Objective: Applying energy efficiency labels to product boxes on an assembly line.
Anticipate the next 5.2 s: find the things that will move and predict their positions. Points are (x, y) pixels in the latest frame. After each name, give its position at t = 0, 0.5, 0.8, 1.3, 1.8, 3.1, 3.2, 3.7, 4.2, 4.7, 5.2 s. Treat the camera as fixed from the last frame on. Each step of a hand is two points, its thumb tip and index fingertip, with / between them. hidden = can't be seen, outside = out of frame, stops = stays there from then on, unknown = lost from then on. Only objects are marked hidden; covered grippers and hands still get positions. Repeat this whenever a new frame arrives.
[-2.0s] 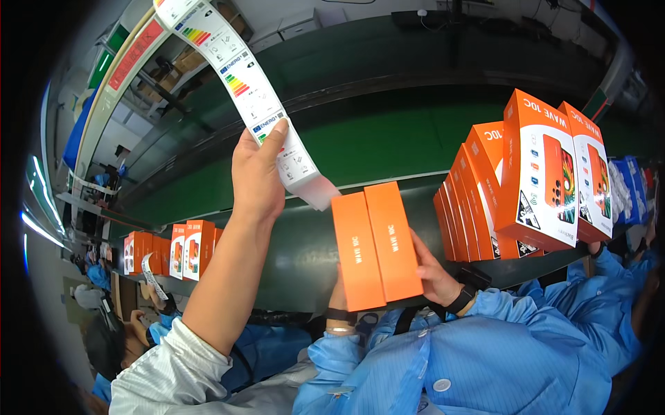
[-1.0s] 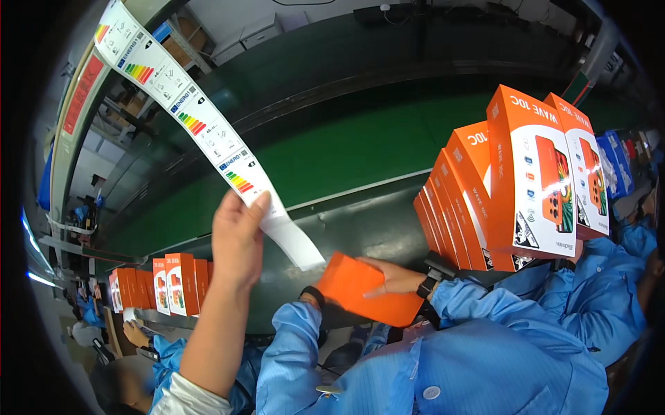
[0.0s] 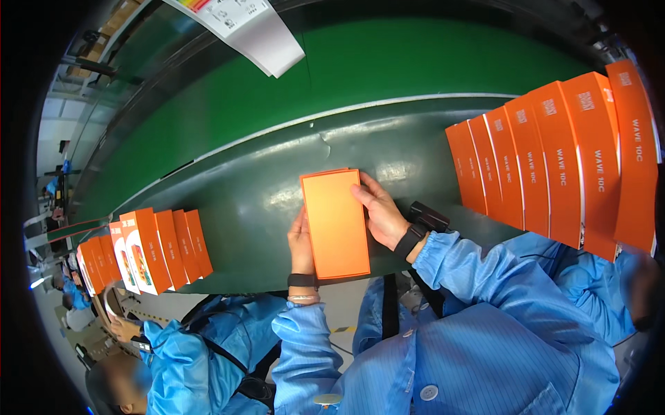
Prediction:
orange phone box: (337, 224) (306, 215) (310, 221) (310, 221) (310, 221) (310, 221) (310, 221) (310, 221) (310, 221) (310, 221) (317, 223)
orange phone box: (306, 202) (348, 210) (348, 210) (348, 210) (348, 210) hidden hidden hidden hidden hidden (289, 196)
stack of WAVE 10C boxes: (556, 166) (556, 166) (556, 166) (561, 149) (547, 155) outside (157, 37) (102, 156) (152, 207) (149, 236) (151, 216)
left hand: (306, 214)/(309, 203) (267, 187)/(271, 181) (262, 239)/(250, 220) (433, 172)/(437, 170) (451, 162)/(462, 161) (273, 226)/(275, 201) (242, 231)/(243, 206) (160, 215)/(160, 201) (170, 224)/(174, 215) (201, 245)/(209, 237) (292, 258)/(301, 240)
right hand: (352, 186)/(352, 175) (351, 215)/(365, 186) unknown

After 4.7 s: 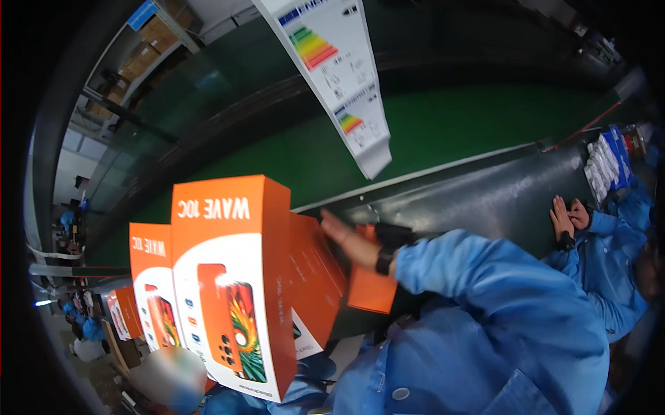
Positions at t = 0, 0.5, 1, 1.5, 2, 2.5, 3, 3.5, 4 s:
orange phone box: (372, 280) (373, 277) (483, 282) (517, 291) (474, 292) (431, 273) (487, 283) stops
orange phone box: hidden (356, 256) (485, 253) (524, 267) (473, 256) hidden hidden hidden hidden
stack of WAVE 10C boxes: (239, 290) (242, 272) stops
strip of energy labels: (338, 78) (338, 78) (338, 78) (338, 78) (338, 78) (338, 78) (223, 47) (287, 131) (322, 117)
single energy label: (361, 122) (361, 122) (361, 122) (361, 122) (361, 122) (361, 122) (375, 136) (472, 313) (531, 362)
left hand: (263, 299)/(270, 292) (350, 307)/(355, 292) (394, 334)/(395, 298) (431, 355)/(431, 312) (428, 336)/(397, 300) (425, 303)/(410, 296) (413, 293)/(350, 288) (422, 278)/(427, 260) (460, 304)/(456, 283)
right hand: (329, 219)/(326, 206) (383, 246)/(374, 231) (512, 254)/(483, 216) (540, 251)/(509, 229) (492, 242)/(467, 225) (402, 226)/(405, 229) (359, 144)/(370, 144) (449, 307)/(445, 300) (485, 304)/(501, 266)

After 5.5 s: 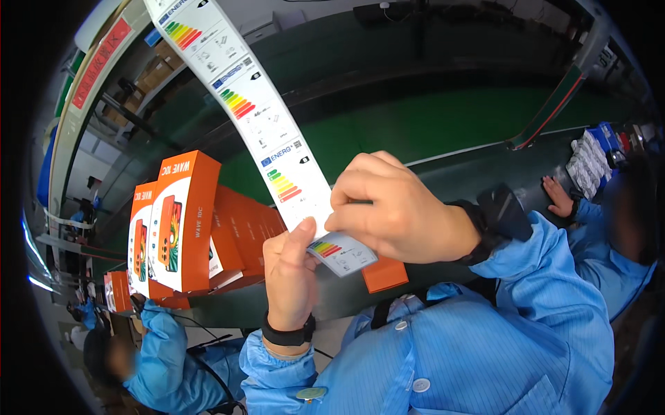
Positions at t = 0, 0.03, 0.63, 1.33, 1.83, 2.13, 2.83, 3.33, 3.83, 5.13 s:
orange phone box: (384, 272) (384, 272) (384, 272) (384, 272) (373, 248) (378, 245) (377, 243) (401, 238) (448, 235) (176, 345)
strip of energy labels: (258, 119) (255, 120) (233, 151) (261, 247) stops
single energy label: (341, 252) (341, 252) (378, 282) (386, 247) (376, 243) (374, 237) (373, 234) (363, 233) (379, 249) (228, 330)
left hand: (300, 225)/(321, 213) (300, 223)/(321, 212) (271, 197)/(286, 193) (332, 282)/(324, 273) (385, 289)/(356, 276) (389, 284)/(366, 271) (389, 286)/(365, 271) (377, 293)/(358, 280) (376, 272)/(360, 255) (194, 302)/(188, 280)
right hand: (347, 233)/(335, 220) (348, 233)/(336, 220) (419, 293)/(414, 295) (393, 238)/(395, 227) (380, 231)/(381, 224) (376, 226)/(377, 218) (373, 222)/(374, 216) (366, 222)/(364, 215) (383, 245)/(384, 240) (236, 323)/(234, 314)

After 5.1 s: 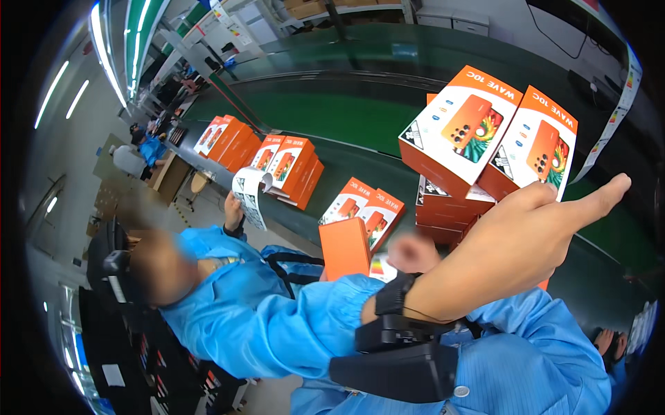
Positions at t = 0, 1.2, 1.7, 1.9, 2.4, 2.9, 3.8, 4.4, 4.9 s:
orange phone box: (345, 250) (340, 260) (340, 247) (341, 250) (336, 243) (339, 245) (334, 236) (335, 231) (337, 243)
single energy label: (382, 268) (352, 230) (355, 226) (356, 223) (354, 219) (356, 221) (355, 219) (340, 226) (336, 217)
left hand: (548, 222)/(585, 201) (338, 282)/(338, 262) (344, 274)/(338, 257) (314, 268)/(312, 259) (313, 272)/(316, 258) (320, 280)/(333, 270) (310, 226)/(318, 221) (332, 245)/(335, 244) (333, 254)/(335, 255)
right hand: (390, 265)/(395, 255) (366, 216)/(368, 217) (370, 218)/(373, 215) (372, 217)/(375, 213) (371, 214)/(375, 210) (369, 217)/(375, 212) (371, 213)/(375, 210) (357, 224)/(361, 213) (392, 275)/(395, 270)

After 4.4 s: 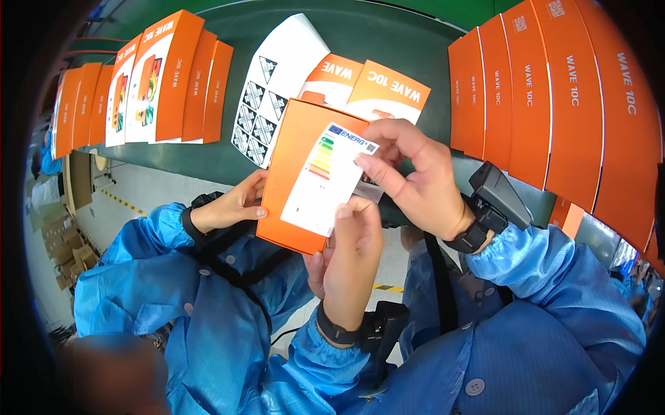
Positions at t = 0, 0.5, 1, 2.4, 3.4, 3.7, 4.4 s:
orange phone box: (311, 178) (312, 179) (347, 177) stops
single energy label: (328, 179) (298, 153) stops
left hand: (315, 203)/(320, 203) (310, 196)/(316, 199) (293, 188)/(303, 186) (291, 159)/(299, 97) (374, 209)/(387, 201) (390, 209)/(403, 191) (445, 260)/(445, 244)
right hand: (365, 161)/(366, 134) (426, 216)/(427, 207) (436, 215)/(437, 215) (433, 210)/(434, 213) (433, 206)/(435, 210) (434, 205)/(437, 208) (438, 200)/(442, 203)

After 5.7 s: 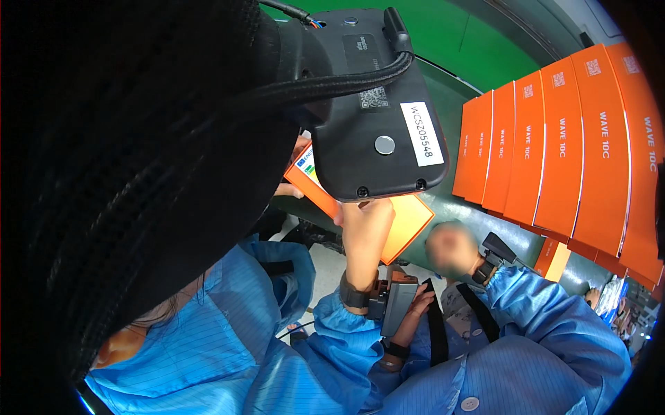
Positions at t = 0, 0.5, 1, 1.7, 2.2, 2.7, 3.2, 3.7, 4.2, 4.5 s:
orange phone box: (361, 202) (361, 202) (361, 202) (361, 202) (363, 195) (401, 225) (547, 286) (571, 250) (639, 304) hidden
orange phone box: (552, 259) (552, 259) (552, 259) (552, 259) (552, 259) (552, 259) (552, 259) (555, 244) (559, 258) (555, 247)
single energy label: (310, 166) (310, 166) (310, 166) (310, 166) (322, 164) (373, 197) (540, 276) (570, 240) (640, 299) hidden
left hand: (337, 199)/(344, 188) (415, 283)/(417, 271) (423, 300)/(423, 287) (413, 300)/(414, 287) (416, 308)/(414, 292) (342, 302)/(355, 289) (450, 280)/(442, 265) (525, 247)/(511, 229) (510, 257)/(511, 256) (431, 271)/(439, 263)
right hand: (430, 243)/(433, 248) (430, 243)/(433, 248) (428, 243)/(432, 247) (435, 226)/(430, 232) (416, 207)/(412, 200) (431, 248)/(421, 238) (560, 297)/(555, 279) (580, 263)/(578, 255) unknown

